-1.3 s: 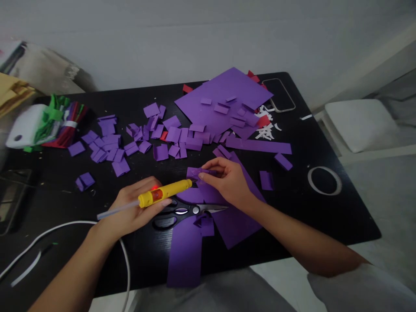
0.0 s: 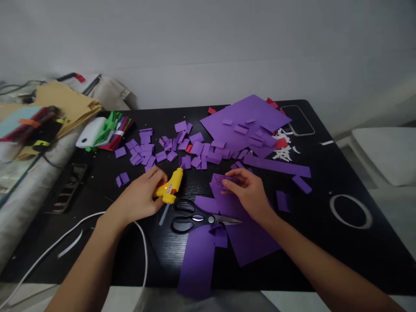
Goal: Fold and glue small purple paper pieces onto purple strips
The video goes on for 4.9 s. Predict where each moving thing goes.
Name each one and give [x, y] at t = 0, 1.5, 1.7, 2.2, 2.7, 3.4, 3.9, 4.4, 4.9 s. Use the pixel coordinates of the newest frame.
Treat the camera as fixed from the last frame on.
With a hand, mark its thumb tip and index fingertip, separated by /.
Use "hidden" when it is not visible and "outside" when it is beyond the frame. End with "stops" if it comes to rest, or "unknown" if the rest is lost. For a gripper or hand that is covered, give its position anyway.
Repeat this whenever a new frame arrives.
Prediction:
purple paper strip with folded tabs: [220, 184] [220, 187] [219, 188] [219, 189] stops
left hand: [162, 195]/[166, 186] [204, 197]/[202, 179] [205, 200]/[205, 183] [206, 199]/[209, 184] [206, 198]/[209, 184] [206, 199]/[209, 184] [206, 199]/[210, 185] [205, 200]/[212, 188] [205, 196]/[204, 194]
right hand: [220, 180]/[227, 177] [214, 188]/[219, 181] [213, 190]/[216, 182] [213, 191]/[214, 183] [213, 192]/[214, 183] [213, 191]/[213, 184] [214, 189]/[212, 184] [209, 196]/[214, 187] [210, 197]/[215, 190]

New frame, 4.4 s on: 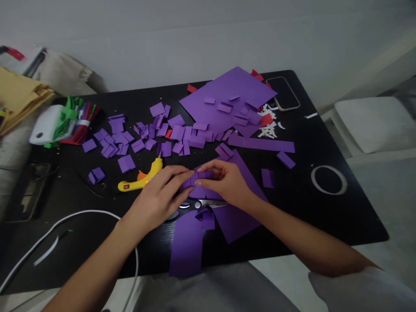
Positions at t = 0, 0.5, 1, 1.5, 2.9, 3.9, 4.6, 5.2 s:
small folded purple paper piece: [190, 179] [188, 179] [188, 179] [186, 177] [186, 179] [187, 186] [186, 185] [196, 190]
left hand: [190, 187]/[196, 174] [189, 184]/[188, 181] [190, 183]/[186, 183] [190, 180]/[188, 180] [191, 181]/[191, 182] [194, 195]/[197, 176] [192, 188]/[194, 180] [194, 183]/[191, 188]

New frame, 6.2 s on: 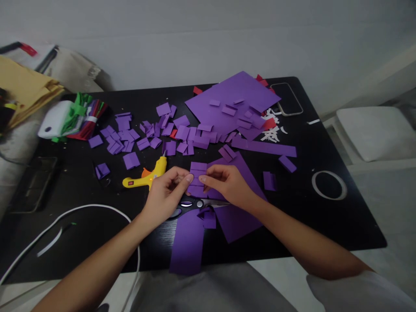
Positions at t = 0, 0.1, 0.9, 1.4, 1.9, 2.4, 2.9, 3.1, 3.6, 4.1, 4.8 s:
purple paper strip with folded tabs: [199, 173] [199, 173] [194, 177] [192, 183] [195, 184] [196, 182] [196, 182] [197, 181] [197, 180] stops
left hand: [192, 177]/[191, 181] [193, 177]/[192, 181] [196, 184]/[191, 186] [195, 186]/[191, 186] [198, 186]/[193, 189] [195, 184]/[192, 182] [195, 182]/[193, 184] [196, 184]/[192, 183] [193, 182]/[193, 181] stops

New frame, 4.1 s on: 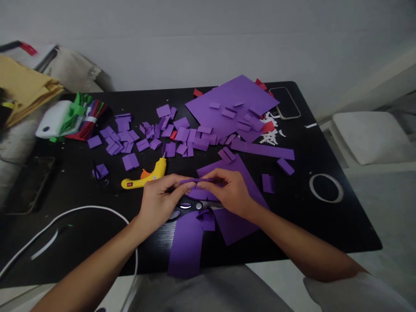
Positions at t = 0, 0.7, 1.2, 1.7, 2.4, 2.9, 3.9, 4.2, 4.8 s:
left hand: [192, 184]/[194, 182] [192, 183]/[189, 178] [193, 187]/[191, 170] [190, 189]/[186, 174] [188, 185]/[185, 167] [185, 183]/[183, 166] [188, 192]/[192, 185] [186, 192]/[195, 185] [185, 189]/[194, 187]
right hand: [197, 184]/[199, 183] [196, 184]/[201, 179] [194, 194]/[195, 172] [198, 194]/[200, 170] [200, 193]/[197, 167] [200, 194]/[205, 165] [197, 198]/[199, 177] stops

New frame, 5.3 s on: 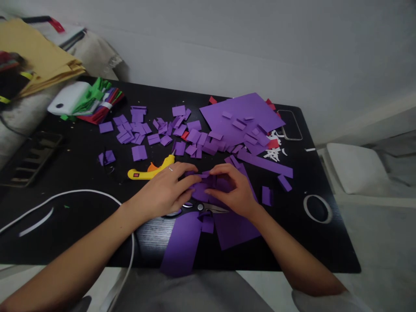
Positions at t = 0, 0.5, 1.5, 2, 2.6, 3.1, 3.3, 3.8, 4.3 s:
purple paper strip with folded tabs: [204, 180] [204, 175] [205, 173] [204, 172] [205, 174] [205, 173] [205, 173] [202, 175] [204, 179]
left hand: [191, 187]/[201, 180] [194, 183]/[196, 167] [194, 181]/[193, 161] [193, 178]/[191, 159] [191, 181]/[189, 161] [191, 182]/[189, 157] [191, 182]/[189, 157] [194, 184]/[194, 165] [200, 184]/[199, 169]
right hand: [204, 192]/[210, 175] [209, 188]/[218, 168] [211, 186]/[220, 165] [211, 185]/[218, 163] [211, 186]/[223, 166] [212, 185]/[225, 167] [212, 185]/[224, 168] [211, 179]/[218, 171] [206, 186]/[209, 173]

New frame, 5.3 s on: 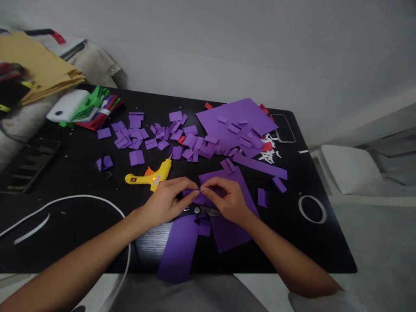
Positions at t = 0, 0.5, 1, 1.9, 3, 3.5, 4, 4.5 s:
purple paper strip with folded tabs: [199, 192] [198, 191] [203, 184] stops
left hand: [197, 192]/[198, 193] [197, 190]/[197, 192] [199, 187]/[193, 191] [197, 186]/[193, 190] [196, 184]/[191, 189] [195, 186]/[196, 168] [198, 195]/[198, 177] [197, 193]/[196, 176]
right hand: [200, 189]/[201, 191] [198, 191]/[200, 192] [200, 189]/[205, 180] [200, 190]/[204, 180] [197, 193]/[202, 189] [205, 181]/[204, 178] [199, 195]/[197, 177] [199, 194]/[200, 178]

